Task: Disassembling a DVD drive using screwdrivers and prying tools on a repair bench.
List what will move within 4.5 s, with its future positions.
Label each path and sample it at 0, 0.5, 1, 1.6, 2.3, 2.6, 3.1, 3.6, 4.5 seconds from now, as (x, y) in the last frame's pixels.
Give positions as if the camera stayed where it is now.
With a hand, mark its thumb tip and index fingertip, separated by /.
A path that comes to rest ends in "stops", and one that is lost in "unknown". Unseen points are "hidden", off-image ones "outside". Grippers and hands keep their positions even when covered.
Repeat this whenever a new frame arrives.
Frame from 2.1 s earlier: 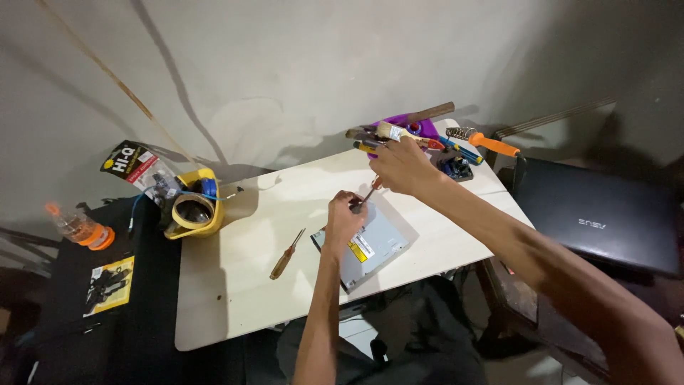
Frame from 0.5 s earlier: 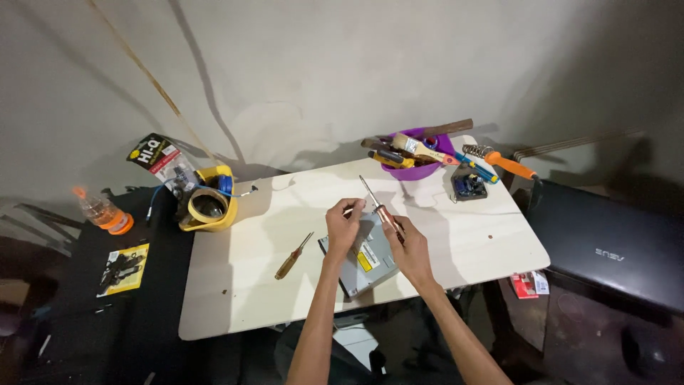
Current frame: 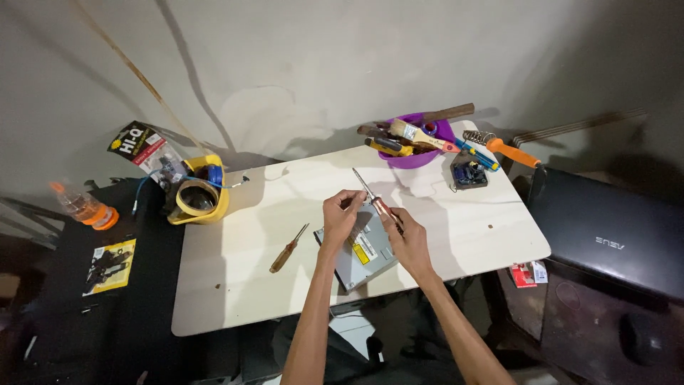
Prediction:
large screwdriver with stars-and-stripes handle: (381, 206) (380, 206) (378, 205) (325, 201) (307, 199) (307, 199) (300, 201) (309, 198) (314, 205)
left hand: (364, 193)/(367, 194) (363, 193)/(366, 194) (287, 212)/(296, 208) (297, 234)/(299, 220) (317, 228)/(321, 225) (317, 229)/(322, 226) (317, 227)/(321, 223) (321, 226)/(322, 224) (334, 225)/(323, 226)
right hand: (384, 215)/(385, 215) (385, 217)/(384, 216) (384, 219)/(384, 216) (318, 195)/(332, 162) (295, 201)/(299, 173) (293, 200)/(299, 175) (289, 203)/(296, 181) (300, 207)/(298, 184) (294, 180)/(302, 195)

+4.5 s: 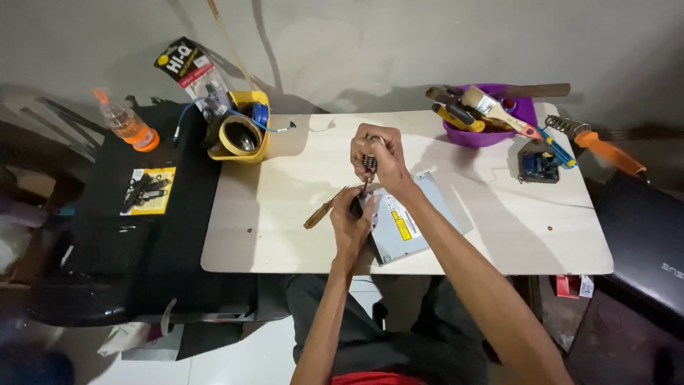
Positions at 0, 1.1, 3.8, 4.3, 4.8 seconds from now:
large screwdriver with stars-and-stripes handle: (369, 172) (358, 185) hidden hidden (374, 173)
right hand: (353, 140)/(358, 157) (346, 177)/(349, 157) unknown

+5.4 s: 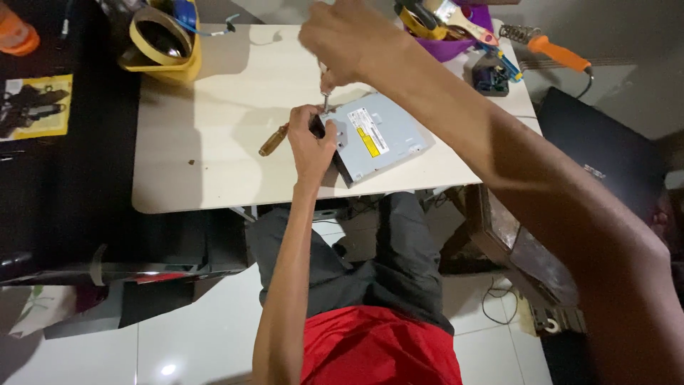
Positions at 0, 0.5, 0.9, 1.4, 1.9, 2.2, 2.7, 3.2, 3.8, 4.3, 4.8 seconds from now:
large screwdriver with stars-and-stripes handle: (326, 84) (337, 83) (336, 82) (337, 85) (339, 84) (339, 78) (349, 74) (373, 82) (371, 97) (374, 98) (415, 91)
left hand: (328, 121)/(324, 114) (314, 122)/(323, 114) (313, 120)/(323, 114) (313, 118)/(320, 114) (319, 116)/(322, 114) (317, 123)/(321, 113) (322, 117)/(325, 114) (325, 106)/(321, 109) (358, 81)/(356, 79) (329, 95)/(334, 92) (306, 143)/(314, 126)
right hand: (330, 91)/(330, 57) (337, 76)/(359, 61) (344, 77)/(343, 64) (348, 81)/(352, 70) (360, 61)/(355, 71) (352, 69)/(343, 59) (369, 53)/(359, 52) (378, 104)/(386, 87) (376, 112)/(377, 109) (377, 108)/(377, 106) (426, 90)/(449, 54)

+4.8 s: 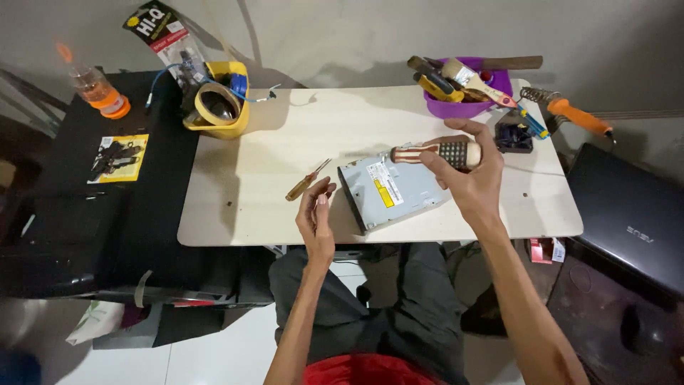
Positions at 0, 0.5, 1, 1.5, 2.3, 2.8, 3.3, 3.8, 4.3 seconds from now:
large screwdriver with stars-and-stripes handle: (417, 155) (394, 180) (383, 184) (375, 190) (369, 204) (382, 192) (379, 184) (353, 181) (385, 184)
left hand: (320, 194)/(330, 179) (380, 221)/(382, 211) (379, 223)/(377, 221) (377, 223)/(374, 224) (373, 227)/(364, 234) (377, 219)/(375, 220) (369, 216)/(360, 231) (368, 220)/(364, 227) (394, 215)/(380, 215)
right hand: (426, 154)/(448, 124) (379, 179)/(405, 135) (367, 189)/(379, 143) (355, 193)/(357, 163) (356, 198)/(347, 216) (370, 168)/(365, 187) (366, 164)/(358, 167) (327, 171)/(324, 158) (386, 152)/(370, 152)

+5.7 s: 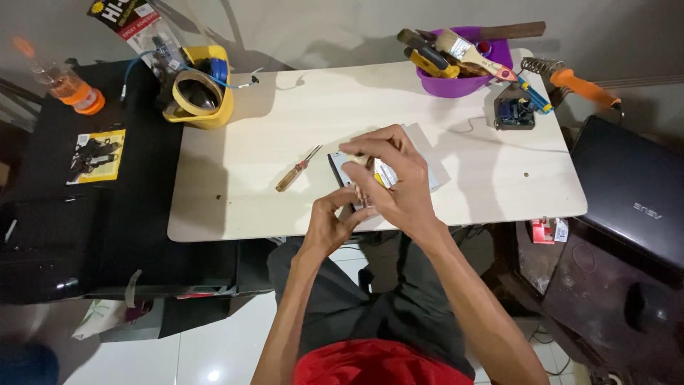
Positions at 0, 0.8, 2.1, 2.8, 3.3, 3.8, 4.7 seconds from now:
large screwdriver with stars-and-stripes handle: (364, 175) (366, 168) (373, 183) (389, 200) (380, 200) (370, 209) (400, 178)
left hand: (380, 211)/(372, 207) (374, 209)/(363, 207) (371, 217)/(360, 218) (375, 216)/(359, 211) (362, 222)/(359, 220) (363, 222)/(355, 214) (346, 204)/(347, 201)
right hand: (348, 164)/(342, 145) (353, 165)/(356, 126) (377, 175)/(361, 144) (389, 207)/(401, 183) (407, 183)/(389, 183) (393, 186)/(388, 190) (410, 186)/(402, 169)

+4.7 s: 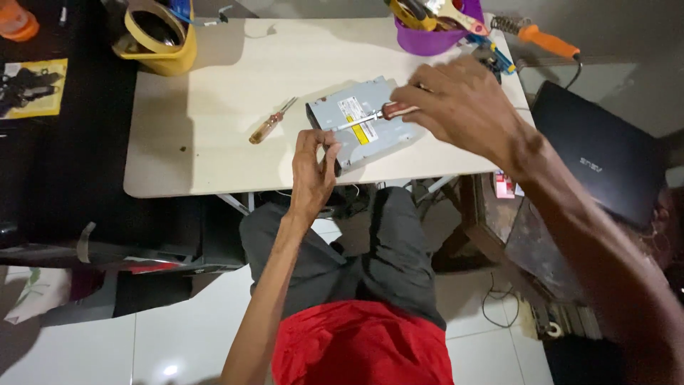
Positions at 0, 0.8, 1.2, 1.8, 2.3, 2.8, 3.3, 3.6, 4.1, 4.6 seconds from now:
large screwdriver with stars-and-stripes handle: (392, 110) (387, 123) (391, 132) (399, 140) (404, 147) (449, 110) (443, 111) stops
left hand: (334, 145)/(334, 142) (370, 114)/(375, 118) (373, 114)/(379, 118) (379, 116)/(384, 121) (379, 116)/(387, 114) (394, 143)/(366, 91) (389, 163)/(377, 79) (380, 170)/(383, 85) (350, 118)/(316, 64) (274, 113)/(257, 90)
right hand: (402, 118)/(394, 100) (395, 136)/(388, 121) (397, 134)/(385, 133) (409, 136)/(388, 136) (409, 139)/(389, 142) (450, 124)/(454, 111) (440, 125)/(456, 107) stops

